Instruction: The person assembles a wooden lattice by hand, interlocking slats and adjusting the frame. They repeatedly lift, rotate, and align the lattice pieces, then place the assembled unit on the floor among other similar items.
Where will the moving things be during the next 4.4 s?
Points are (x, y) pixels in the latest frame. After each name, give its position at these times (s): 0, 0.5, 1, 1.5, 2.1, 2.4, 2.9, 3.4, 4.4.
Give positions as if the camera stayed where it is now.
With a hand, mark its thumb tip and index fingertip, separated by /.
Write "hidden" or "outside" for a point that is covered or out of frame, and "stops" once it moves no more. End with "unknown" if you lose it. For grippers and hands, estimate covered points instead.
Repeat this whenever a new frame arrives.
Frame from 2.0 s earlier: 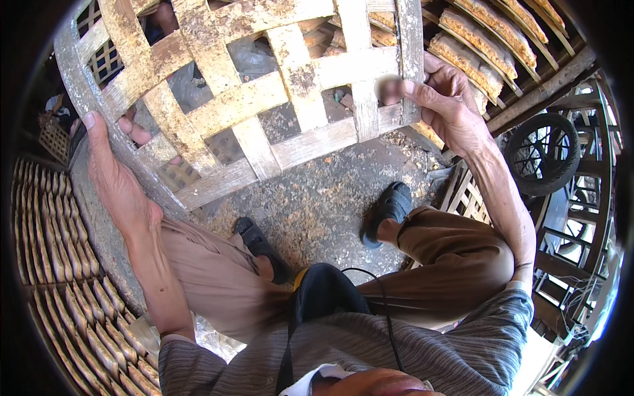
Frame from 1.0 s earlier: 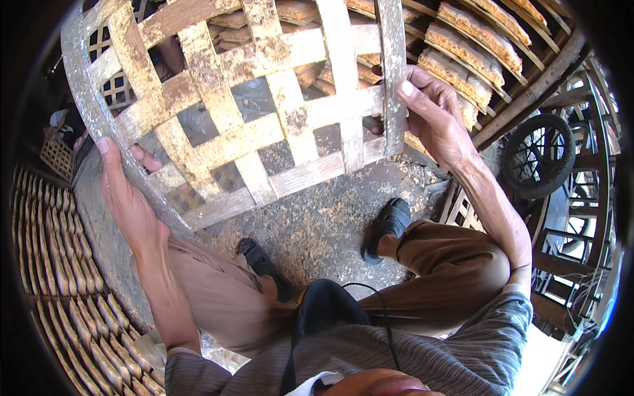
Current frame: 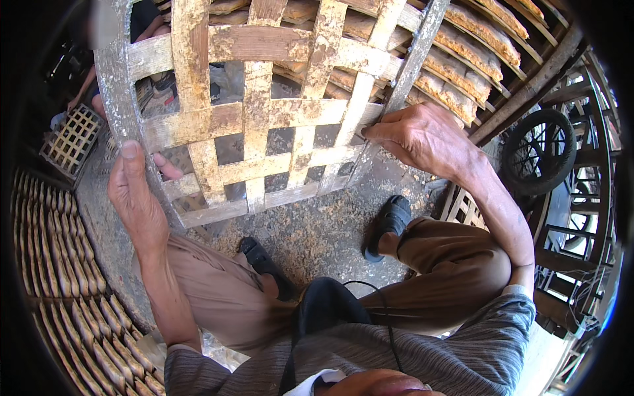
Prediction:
woven bamboo lattice tray: (267, 84) (276, 82) (276, 85) (260, 83) (284, 62) (301, 83) (302, 85) (285, 91) (288, 88)
left hand: (127, 143)/(156, 151) (138, 142)/(166, 154) (154, 141)/(185, 158) (136, 145)/(169, 159) (140, 143)/(168, 152) (153, 148)/(178, 161) (150, 146)/(173, 161) (132, 150)/(154, 156) (134, 146)/(159, 161)
right hand: (387, 133)/(386, 136) (392, 87)/(412, 86) (400, 94)/(404, 85) (393, 94)/(410, 100) (414, 72)/(414, 58) (413, 98)/(421, 97) (428, 93)/(432, 81) (476, 60)/(464, 76) (446, 62)/(471, 42)

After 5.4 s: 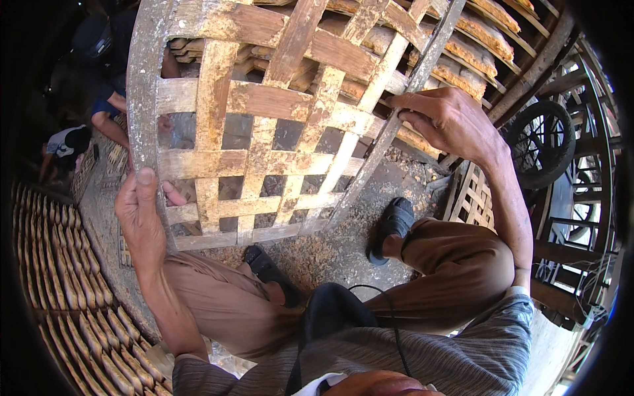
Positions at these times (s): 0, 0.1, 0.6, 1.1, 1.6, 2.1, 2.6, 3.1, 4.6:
woven bamboo lattice tray: (272, 109) (281, 109) (279, 97) (318, 88) (241, 110) (238, 127) (243, 143) (234, 132) (226, 139)
left hand: (145, 167)/(169, 180) (147, 168)/(168, 183) (142, 168)/(165, 186) (175, 145)/(193, 138) (100, 168)/(134, 170) (102, 175)/(134, 179) (108, 166)/(138, 175) (106, 162)/(141, 173) (110, 172)/(144, 182)
right hand: (409, 118)/(396, 107) (406, 121)/(393, 113) (463, 47)/(453, 57) (465, 33)/(445, 45) (373, 22)/(355, 26) (360, 49)/(367, 17) (366, 54)/(372, 59) (329, 45)/outside (325, 53)/(317, 13)

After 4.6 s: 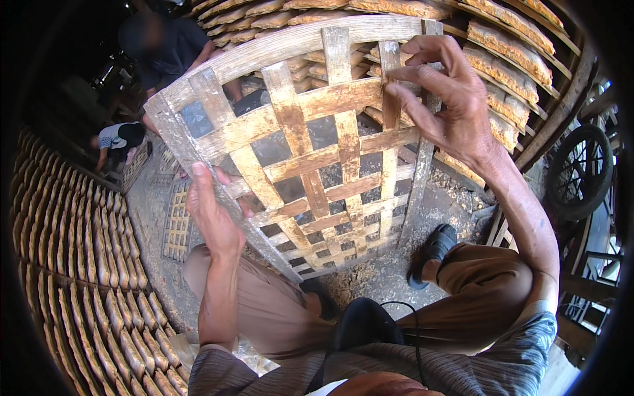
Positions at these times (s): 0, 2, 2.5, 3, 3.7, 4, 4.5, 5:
woven bamboo lattice tray: (312, 158) hidden hidden (317, 221) (313, 177) (315, 177) (316, 186) (301, 181)
right hand: (398, 92)/(394, 57) (388, 240)/(380, 220) (383, 245)/(374, 228) (390, 203)/(379, 186) (396, 165)/(390, 150) (402, 149)/(408, 116) (398, 141)/(396, 147) (380, 196)/(365, 165)

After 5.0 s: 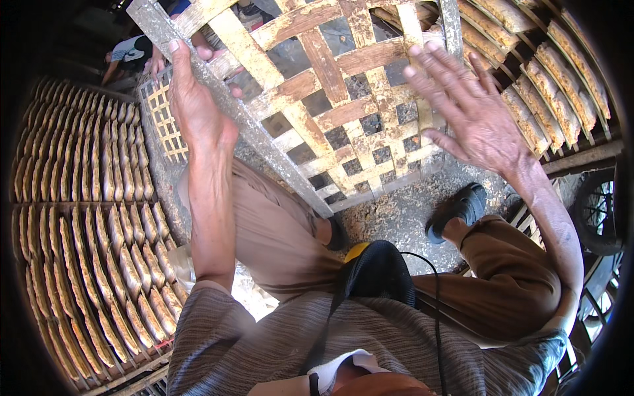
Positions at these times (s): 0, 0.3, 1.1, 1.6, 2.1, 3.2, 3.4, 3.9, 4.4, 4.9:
woven bamboo lattice tray: (332, 79) (326, 81) (323, 83) (320, 71) (319, 41) (376, 67) (396, 104) (420, 125) (433, 121) (431, 121)
left hand: (171, 46)/(200, 50) (171, 49)/(196, 48) (164, 56)/(192, 61) (160, 61)/(192, 64) (168, 55)/(193, 49) (258, 39)/(291, 61) (335, 69)/(341, 74) (360, 79)/(360, 85) (344, 57)/(360, 61) (351, 53)/(365, 74)
right hand: (428, 123)/(417, 80) (452, 78)/(462, 49) (440, 91)/(443, 85) (446, 69)/(444, 78) (458, 66)/(450, 55) unknown

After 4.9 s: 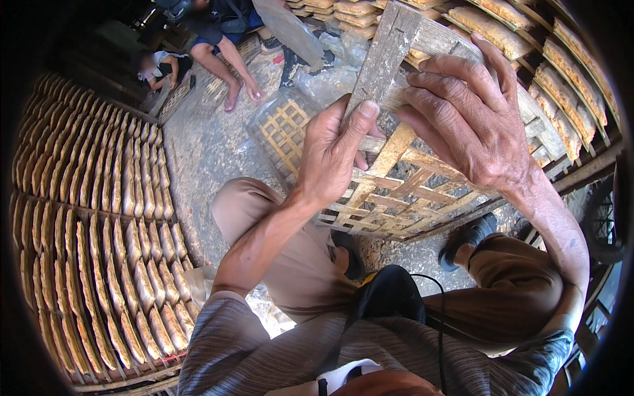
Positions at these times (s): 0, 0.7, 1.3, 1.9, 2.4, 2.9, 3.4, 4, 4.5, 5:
woven bamboo lattice tray: (436, 158) (425, 139) (424, 138) (413, 132) (367, 119) (408, 98) (407, 94) (404, 96) (400, 99) (397, 101)
left hand: (369, 101)/(381, 117) (361, 80)/(378, 91) (368, 87)/(384, 106) (348, 85)/(366, 108) (237, 79)/(267, 88) (316, 104)/(307, 82) (313, 110)/(311, 86) (313, 103)/(308, 93) (304, 93)/(302, 87) (327, 102)/(313, 92)
right hand: (414, 116)/(407, 83) (396, 64)/(389, 34) (401, 70)/(394, 61) (438, 56)/(439, 64) (477, 110)/(490, 87) (517, 93)/(504, 107) (521, 96)/(506, 102) (516, 98)/(503, 99) (510, 100)/(496, 100) (510, 101)/(495, 110)

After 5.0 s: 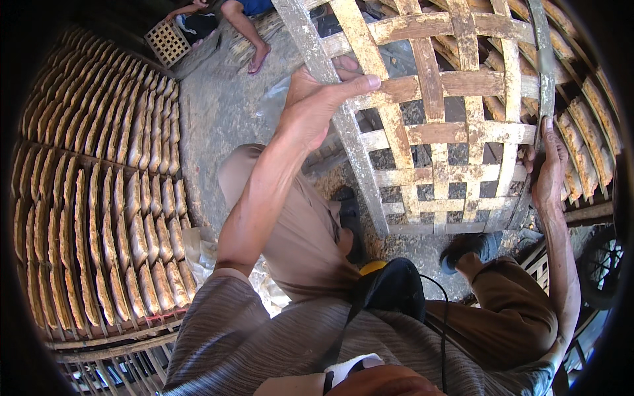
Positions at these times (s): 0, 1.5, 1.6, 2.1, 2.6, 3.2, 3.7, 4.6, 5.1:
woven bamboo lattice tray: (441, 94) (458, 116) (453, 119) (444, 115) (443, 113) (439, 83) (495, 130) (456, 88) (459, 100)
left hand: (373, 78)/(359, 65) (363, 176)/(365, 155) (359, 190)/(361, 164) (371, 183)/(363, 169) (365, 165)/(359, 168) (352, 143)/(346, 114) (501, 86)/(492, 45) (337, 62)/(354, 77) (338, 65)/(353, 72)
right hand: (546, 124)/(529, 127) (574, 101)/(561, 93) (575, 106)/(563, 93) (569, 103)/(557, 91) (568, 101)/(553, 94) (541, 93)/(521, 112) (514, 61)/(529, 55) (566, 108)/(551, 102) (569, 102)/(558, 97)

